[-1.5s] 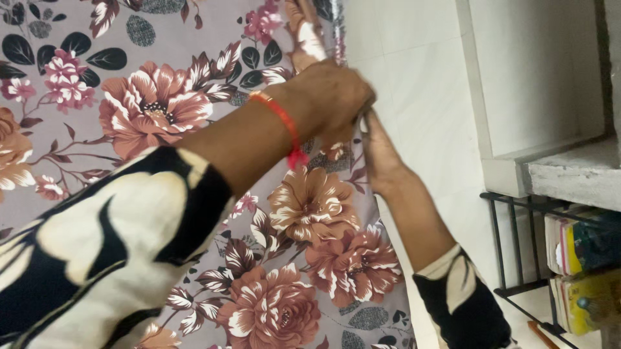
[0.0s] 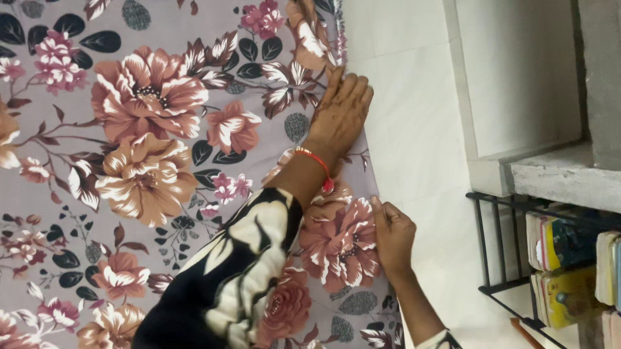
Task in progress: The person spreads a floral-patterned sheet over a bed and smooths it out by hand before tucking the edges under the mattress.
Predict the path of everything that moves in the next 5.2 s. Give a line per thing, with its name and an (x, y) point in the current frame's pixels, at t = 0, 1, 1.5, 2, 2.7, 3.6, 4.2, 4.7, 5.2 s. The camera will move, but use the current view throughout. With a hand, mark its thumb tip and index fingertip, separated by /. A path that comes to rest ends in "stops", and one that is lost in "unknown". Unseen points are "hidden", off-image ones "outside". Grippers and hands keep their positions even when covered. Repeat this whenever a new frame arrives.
grey floral bedsheet: (150, 170) (138, 167) (144, 157) (141, 157) (133, 180) (114, 156) (102, 129) (119, 126) (116, 111)
left hand: (361, 108)/(366, 91) (355, 192)/(333, 154) unknown
right hand: (376, 200)/(381, 224) (400, 252)/(392, 279) (404, 284)/(392, 305) (409, 318)/(395, 343) (398, 313)/(383, 313) (355, 65)/(350, 61) outside outside (360, 28)/(360, 22)

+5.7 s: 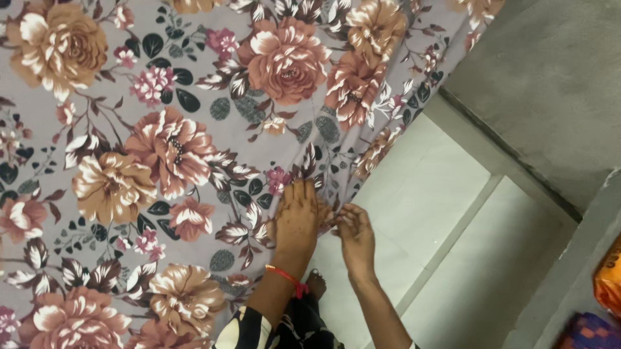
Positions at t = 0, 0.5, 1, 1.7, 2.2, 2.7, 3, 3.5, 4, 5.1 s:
grey floral bedsheet: (155, 165) (156, 168) (158, 168) (147, 167) (137, 161) (114, 156) (109, 154) (109, 171) (114, 180) (98, 187)
left hand: (316, 205)/(307, 184) (317, 200)/(309, 181) (329, 207)/(327, 197) (290, 266)/(289, 246) (285, 265)/(284, 253) (294, 198)/(302, 179) (279, 191)/(282, 170) (290, 187)/(275, 174) (284, 195)/(277, 187) (264, 210)/(257, 192)
right hand: (342, 219)/(345, 207) (342, 200)/(322, 190) (354, 170)/(328, 167) (326, 208)/(328, 209) (338, 203)/(340, 196) (339, 121)/(350, 119) (333, 151)/(336, 151) (332, 164)/(338, 168) (311, 198)/(313, 183) (317, 121)/(307, 128)

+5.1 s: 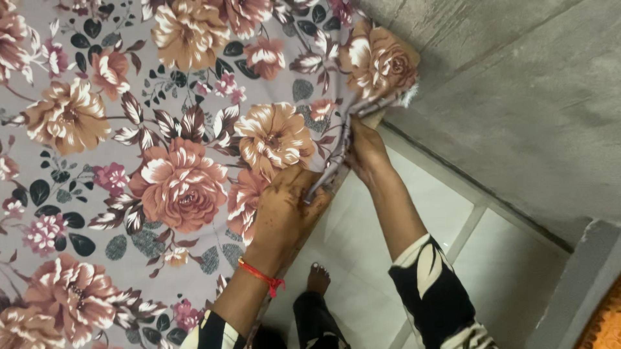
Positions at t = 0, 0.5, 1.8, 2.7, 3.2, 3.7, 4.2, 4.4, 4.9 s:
grey floral bedsheet: (155, 170) (168, 166) (202, 180) (181, 168) (189, 166) (190, 171) (181, 183) (183, 186) (193, 179)
left hand: (327, 194)/(321, 177) (342, 166)/(340, 143) (387, 118)/(376, 103) (388, 152)/(397, 125) (378, 214)/(389, 189) (334, 245)/(340, 227) (334, 255)/(339, 240) (336, 256)/(342, 240) (315, 273)/(320, 266)
right hand: (357, 114)/(342, 121) (384, 139)/(401, 148) (417, 64)/(400, 62) (433, 74)/(430, 69) (438, 86)/(428, 91) (442, 101)/(435, 100) (445, 84)/(430, 87) (438, 81)/(428, 80) (409, 144)/(408, 147)

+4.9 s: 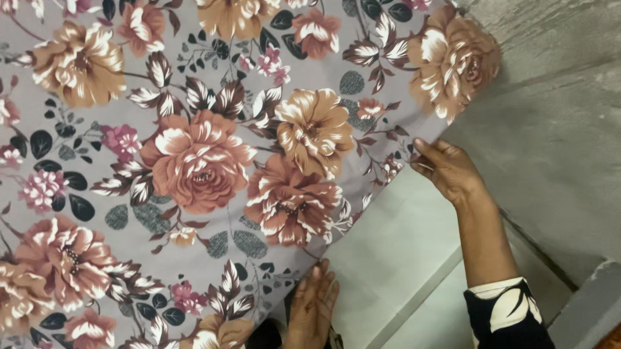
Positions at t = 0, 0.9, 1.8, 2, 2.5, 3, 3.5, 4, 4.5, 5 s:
grey floral bedsheet: (189, 165) (182, 155) (196, 163) (188, 166) (115, 177) (115, 146) (111, 110) (86, 123) (84, 146) (107, 138)
left hand: (314, 272)/(319, 264) (315, 275)/(321, 263) (297, 286)/(300, 273) (294, 285)/(297, 272) (238, 229)/(215, 181) (282, 299)/(279, 247) (210, 283)/(197, 236) (180, 311)/(166, 277) (226, 322)/(220, 306) (263, 320)/(262, 310)
right hand: (422, 141)/(421, 143) (408, 199)/(407, 196) (377, 257)/(385, 257) (381, 261)/(387, 257) (259, 174)/(298, 131) (342, 169)/(383, 145) (421, 149)/(423, 166) (401, 161)/(377, 179) (363, 166)/(350, 184) (344, 181)/(345, 194)

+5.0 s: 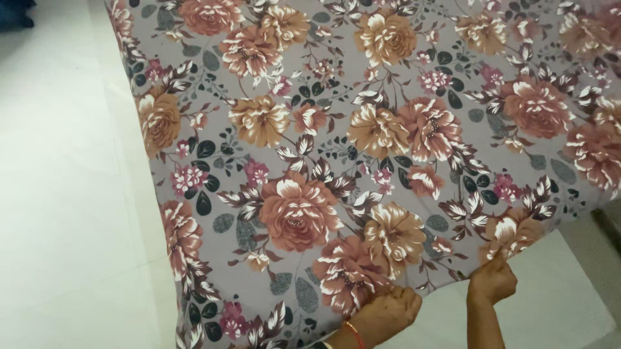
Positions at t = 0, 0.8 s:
grey floral bedsheet: (364, 131) (386, 143)
left hand: (402, 308)/(405, 300) (390, 328)/(394, 319)
right hand: (504, 247)/(487, 262) (497, 264)/(476, 284)

